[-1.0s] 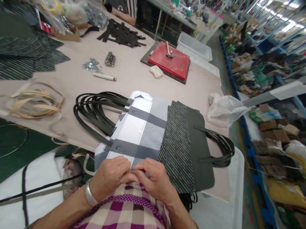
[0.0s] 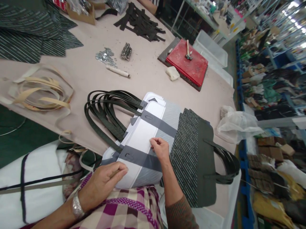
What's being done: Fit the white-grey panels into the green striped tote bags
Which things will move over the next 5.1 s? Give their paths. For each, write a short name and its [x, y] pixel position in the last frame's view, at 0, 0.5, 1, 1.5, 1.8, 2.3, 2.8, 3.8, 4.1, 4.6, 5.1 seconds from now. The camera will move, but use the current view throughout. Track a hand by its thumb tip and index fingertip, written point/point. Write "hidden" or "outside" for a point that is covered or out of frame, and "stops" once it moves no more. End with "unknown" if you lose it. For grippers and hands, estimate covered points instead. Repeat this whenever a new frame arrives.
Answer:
green striped bag panel with white-grey backing: [147, 144] [147, 144] [152, 143] [195, 161] stops
green striped bag panel with white-grey backing: hidden hidden hidden [147, 143] [147, 143] [147, 143] [147, 143] [147, 143] [148, 142] [150, 155] [158, 157]
small strip of double-sided tape: hidden hidden [114, 191] [138, 207] [147, 204] [137, 186] [131, 172] [117, 185] [113, 191] [125, 194] [157, 179]
left hand: [126, 170]/[125, 176] [119, 177]/[117, 185] [114, 193]/[104, 203] [142, 213]/[126, 212] [155, 215]/[137, 208] [142, 191]/[135, 187] [130, 172]/[127, 180] [118, 182]/[111, 193] [116, 191]/[110, 202] [123, 198]/[121, 204] [156, 179]/[151, 183]
right hand: [151, 139]/[150, 141] [150, 138]/[152, 138] [131, 147]/[130, 143] [233, 175]/[236, 177] [181, 195]/[178, 186] [146, 188]/[144, 190] [142, 154]/[142, 156] [116, 144]/[119, 135] [120, 140]/[120, 133] [152, 146]/[151, 138] [166, 152]/[165, 144]

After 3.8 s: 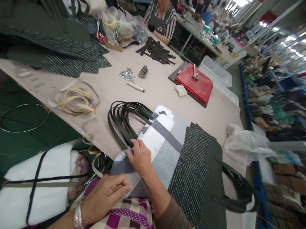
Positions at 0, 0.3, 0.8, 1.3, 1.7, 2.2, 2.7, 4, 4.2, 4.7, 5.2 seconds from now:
green striped bag panel with white-grey backing: [157, 151] [156, 151] [158, 164] [167, 167] [172, 169] [199, 186] [201, 175] [201, 175] [201, 175] [201, 175] hidden
green striped bag panel with white-grey backing: hidden hidden hidden hidden [151, 148] [155, 151] [155, 151] [155, 151] [155, 151] [157, 152] [202, 177]
small strip of double-sided tape: [130, 186] [127, 192] [139, 195] [169, 184] [177, 196] [160, 184] [162, 195] hidden hidden [130, 174] [156, 191]
left hand: [131, 184]/[124, 194] [129, 192]/[123, 202] [138, 197]/[134, 205] [168, 183]/[163, 187] [179, 198]/[171, 200] [163, 185]/[153, 191] [170, 210]/[153, 197] [132, 165]/[134, 167] [129, 166]/[131, 168] [130, 175]/[121, 184] [159, 200]/[144, 196]
right hand: [130, 149]/[133, 141] [133, 145]/[134, 139] [164, 153]/[163, 146] [176, 160]/[175, 153] [184, 169]/[185, 156] [269, 197]/[253, 187] [183, 200]/[179, 192] [164, 139]/[164, 140] [164, 139]/[169, 139] [135, 141]/[137, 138] [239, 182]/[237, 181]

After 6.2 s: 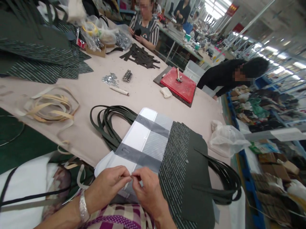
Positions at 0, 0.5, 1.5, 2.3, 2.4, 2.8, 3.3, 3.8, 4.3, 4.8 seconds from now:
small strip of double-sided tape: [131, 176] [110, 169] [100, 171] [102, 168] [102, 168] [107, 161] hidden hidden hidden hidden
left hand: [129, 176]/[127, 182] [122, 167]/[117, 176] [113, 168]/[109, 177] [113, 165]/[109, 174] [113, 165]/[109, 175] [115, 159]/[113, 166] [123, 153]/[122, 158] [124, 154]/[121, 160] [122, 153]/[120, 159] [117, 162]/[112, 170]
right hand: [135, 177]/[131, 178] [149, 136]/[148, 136] [147, 136]/[145, 135] [144, 137]/[146, 134] [146, 136]/[149, 132] [144, 139]/[147, 135] [131, 150]/[131, 142] [135, 149]/[133, 143] [135, 148]/[134, 152] [146, 137]/[145, 141]

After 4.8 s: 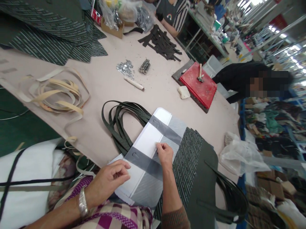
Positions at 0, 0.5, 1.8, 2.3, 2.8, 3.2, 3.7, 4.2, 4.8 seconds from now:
green striped bag panel with white-grey backing: [151, 158] [151, 158] [191, 178] [196, 186] stops
small strip of double-sided tape: hidden hidden hidden outside [140, 221] [137, 198] hidden hidden [106, 191]
right hand: [158, 144]/[157, 148] [158, 142]/[161, 145] [227, 190]/[219, 184] outside/[203, 227] [149, 226]/outside [142, 200]/[139, 203] [161, 154]/[158, 154] [158, 150]/[159, 149] [124, 157]/[127, 151]

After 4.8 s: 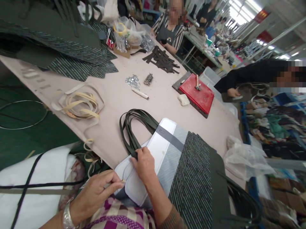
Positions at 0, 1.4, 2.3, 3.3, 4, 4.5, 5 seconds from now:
green striped bag panel with white-grey backing: [160, 159] [203, 189] [203, 189] [203, 189] hidden hidden hidden
green striped bag panel with white-grey backing: hidden [158, 166] [158, 166] [157, 161] [203, 191] stops
small strip of double-sided tape: [122, 183] [159, 217] [145, 193] [127, 182] [147, 210] outside [155, 207]
left hand: [123, 182]/[115, 191] outside/[147, 214] [146, 191]/[142, 199] [128, 181]/[118, 190] unknown
right hand: [133, 157]/[136, 152] [169, 221]/[165, 225] [170, 154]/[167, 156] [137, 151]/[140, 147] [262, 218]/[255, 215] outside/[182, 227] [161, 211]/[158, 216]

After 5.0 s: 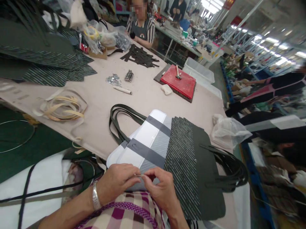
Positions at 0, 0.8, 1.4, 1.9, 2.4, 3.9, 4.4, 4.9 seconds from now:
green striped bag panel with white-grey backing: [146, 145] [146, 145] [148, 144] [162, 150] [195, 171] [185, 154] stops
small strip of double-sided tape: [140, 175] hidden hidden hidden [147, 185] hidden [97, 155] [88, 154]
left hand: [141, 178]/[138, 178] [123, 158]/[123, 164] [118, 162]/[121, 166] unknown
right hand: [145, 177]/[143, 180] [152, 136]/[152, 139] [127, 137]/[130, 133] [157, 130]/[158, 130] [241, 181]/[243, 186] [150, 139]/[148, 142] [151, 139]/[156, 138] [119, 136]/[123, 136]

